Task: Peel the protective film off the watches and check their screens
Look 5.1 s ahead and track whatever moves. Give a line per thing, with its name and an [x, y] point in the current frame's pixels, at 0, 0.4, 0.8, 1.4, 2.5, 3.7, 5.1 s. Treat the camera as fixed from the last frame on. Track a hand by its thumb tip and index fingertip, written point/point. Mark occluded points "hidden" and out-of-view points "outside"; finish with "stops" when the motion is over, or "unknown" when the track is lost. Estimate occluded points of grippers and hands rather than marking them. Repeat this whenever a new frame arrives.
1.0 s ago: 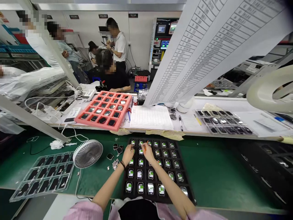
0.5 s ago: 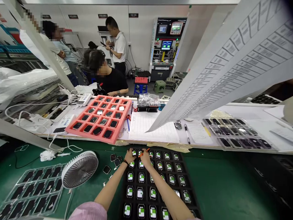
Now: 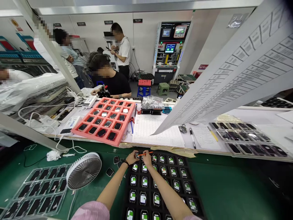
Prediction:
smartwatch with silver case: [137, 155] [136, 161] [142, 183] [149, 203] [152, 214] [149, 205] [147, 214]
smartwatch with silver case: [144, 155] [147, 161] [155, 181] [163, 198] [172, 215] [167, 201] [166, 208]
orange plastic pry stick: [146, 154] [151, 160] [166, 191] [183, 211] outside [190, 218] [187, 218]
left hand: [139, 160]/[138, 153] [139, 164]/[135, 156] [139, 177]/[141, 171] [152, 198]/[149, 184] [150, 208]/[150, 190] [147, 205]/[147, 186] [145, 202]/[148, 193]
right hand: [142, 151]/[142, 152] [149, 157]/[147, 157] [157, 186]/[155, 173] [169, 200]/[163, 186] [181, 219]/[173, 199] [174, 206]/[168, 189] [172, 203]/[166, 194]

